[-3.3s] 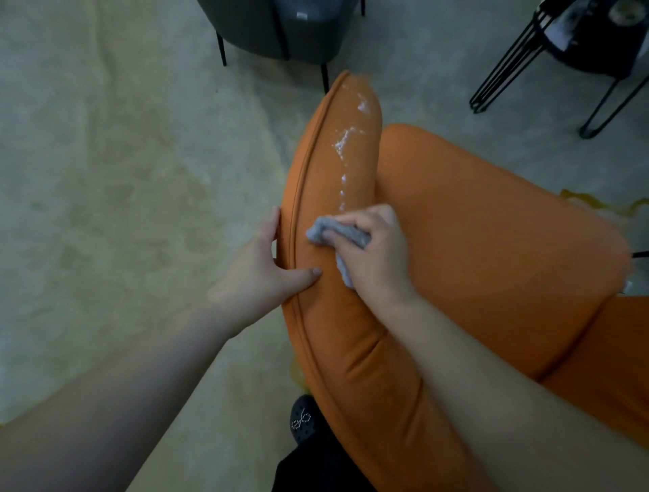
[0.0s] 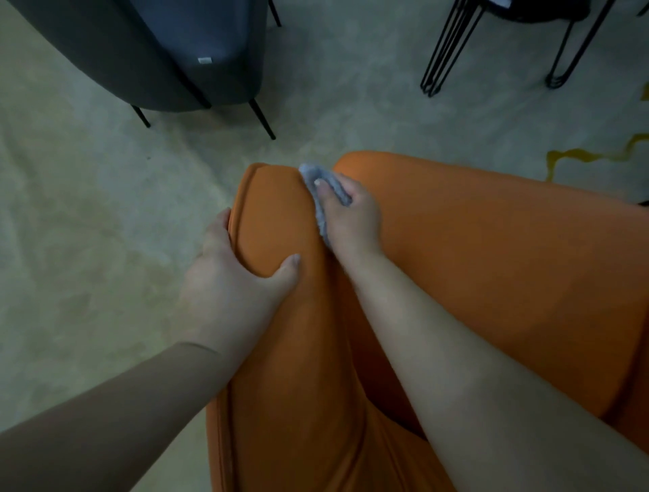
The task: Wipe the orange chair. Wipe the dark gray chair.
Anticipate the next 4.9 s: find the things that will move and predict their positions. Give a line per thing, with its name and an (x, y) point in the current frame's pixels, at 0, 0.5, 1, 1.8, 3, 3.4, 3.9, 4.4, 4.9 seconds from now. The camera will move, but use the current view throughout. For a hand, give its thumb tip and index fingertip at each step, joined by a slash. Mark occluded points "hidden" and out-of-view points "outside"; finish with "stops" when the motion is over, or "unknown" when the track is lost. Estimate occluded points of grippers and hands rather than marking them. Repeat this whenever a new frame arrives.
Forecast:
small gray cloth: (320, 190) (336, 229) (345, 374) (91, 68) outside outside outside outside outside
right hand: (313, 185)/(308, 187) (328, 224)/(322, 216) (338, 362)/(326, 370) (71, 45)/(89, 57) outside outside outside outside outside

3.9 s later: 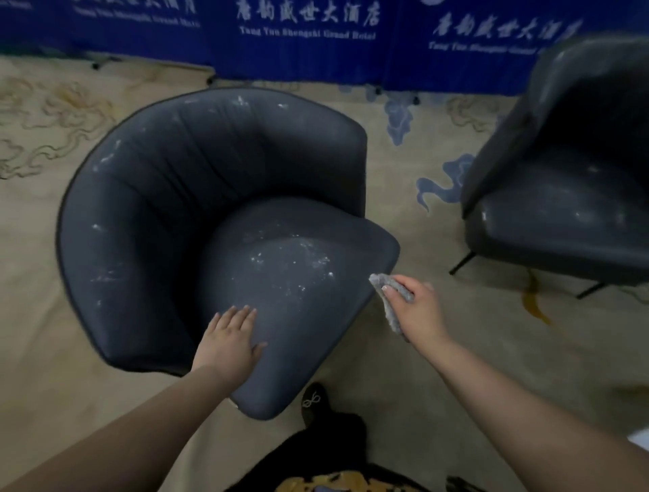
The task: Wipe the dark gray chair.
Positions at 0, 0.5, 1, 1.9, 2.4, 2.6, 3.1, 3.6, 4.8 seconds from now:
small gray cloth: (387, 291) (351, 234) (326, 235) (247, 257) (232, 293) (229, 266) (253, 291) (263, 266) (274, 307)
left hand: (265, 337)/(253, 302) (261, 295)/(239, 275) (270, 313)/(243, 302) (242, 309)/(223, 298) (241, 310)/(221, 299) (241, 309)/(221, 299) (238, 308)/(220, 298) (239, 307)/(221, 298) (253, 312)/(236, 300)
right hand: (387, 288)/(385, 281) (348, 228)/(343, 226) (322, 233)/(316, 231) (246, 256)/(239, 248) (233, 294)/(224, 290) (229, 265)/(222, 259) (257, 291)/(249, 287) (266, 265)/(258, 260) (278, 310)/(269, 309)

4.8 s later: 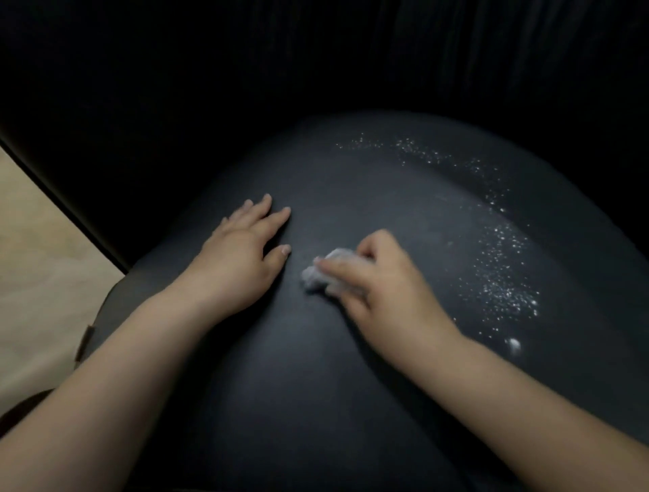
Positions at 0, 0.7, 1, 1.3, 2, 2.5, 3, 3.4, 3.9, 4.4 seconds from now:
small gray cloth: (327, 271) (438, 268) (515, 257) (545, 272) (529, 297) (471, 343) (594, 258) (534, 211) (424, 228) (494, 185)
left hand: (289, 242)/(288, 198) (387, 284)/(387, 231) (439, 297)/(425, 229) (457, 298)/(440, 228) (451, 300)/(438, 231) (453, 301)/(434, 233) (458, 296)/(437, 230) (460, 274)/(437, 210) (390, 242)/(390, 192) (398, 238)/(393, 184)
right hand: (326, 284)/(315, 262) (435, 287)/(429, 259) (517, 267)/(515, 243) (550, 283)/(551, 252) (533, 313)/(529, 277) (453, 367)/(452, 330) (593, 252)/(595, 236) (532, 208)/(537, 192) (417, 234)/(414, 215) (492, 181)/(495, 165)

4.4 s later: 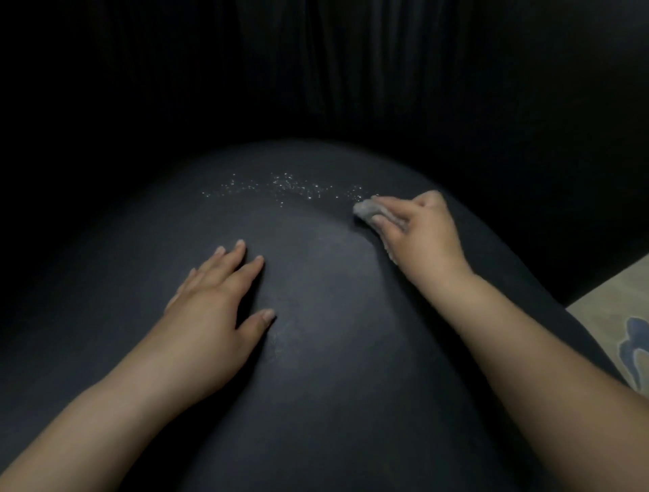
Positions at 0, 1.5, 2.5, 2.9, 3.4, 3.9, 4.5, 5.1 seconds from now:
small gray cloth: (373, 215) (256, 175) (213, 175) (201, 201) (301, 219) (449, 251) (456, 263) hidden
left hand: (276, 302)/(262, 237) (278, 280)/(266, 217) (226, 269)/(185, 198) (229, 270)/(189, 203) (249, 279)/(225, 218) (324, 301)/(304, 238) (332, 318)/(317, 256) unknown
right hand: (369, 212)/(371, 194) (257, 176)/(259, 164) (215, 178)/(219, 160) (206, 204)/(200, 183) (310, 223)/(304, 200) (451, 254)/(448, 229) (461, 262)/(462, 235) unknown

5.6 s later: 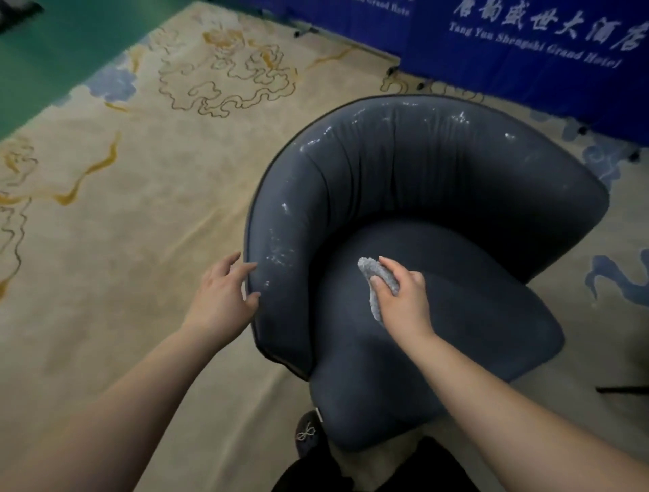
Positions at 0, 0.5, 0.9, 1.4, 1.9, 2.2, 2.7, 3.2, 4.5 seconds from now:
small gray cloth: (375, 279) (312, 262) (299, 247) (273, 248) (287, 282) (286, 286) (275, 243) (289, 190) (312, 134)
left hand: (256, 293)/(253, 262) (254, 263)/(256, 227) (253, 237)/(263, 197) (253, 248)/(264, 200) (257, 270)/(267, 226) (256, 272)/(267, 227) (253, 248)/(257, 196) (269, 195)/(281, 153) (279, 181)/(292, 138)
right hand: (378, 276)/(381, 257) (317, 259)/(318, 239) (300, 247)/(311, 237) (275, 247)/(286, 235) (289, 286)/(303, 274) (286, 287)/(297, 275) (276, 244)/(291, 232) (290, 191)/(303, 178) (307, 138)/(317, 121)

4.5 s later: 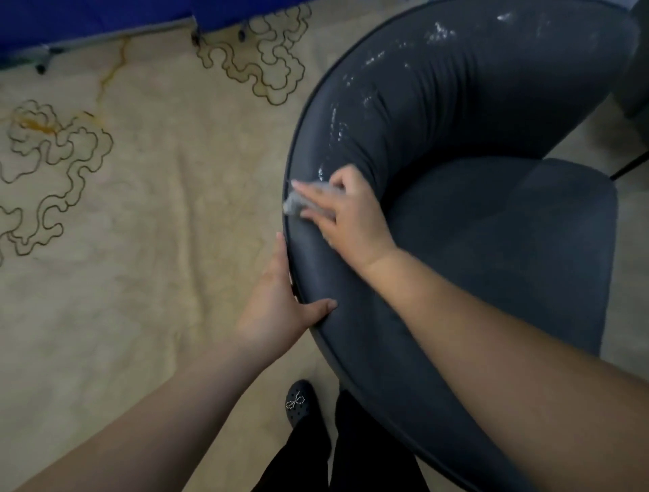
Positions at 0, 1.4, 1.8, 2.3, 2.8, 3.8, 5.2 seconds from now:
small gray cloth: (309, 200) (321, 128) (341, 110) (371, 72) (397, 49) (496, 2) (584, 36)
left hand: (336, 302)/(281, 227) (316, 179)/(300, 109) (325, 149)/(322, 86) (347, 119)/(339, 52) (363, 105)/(354, 40) (413, 58)/outside (526, 46)/(559, 4)
right hand: (307, 211)/(301, 177) (317, 132)/(324, 104) (336, 116)/(348, 85) (370, 80)/(382, 51) (396, 54)/(410, 31) outside (581, 37)/(613, 23)

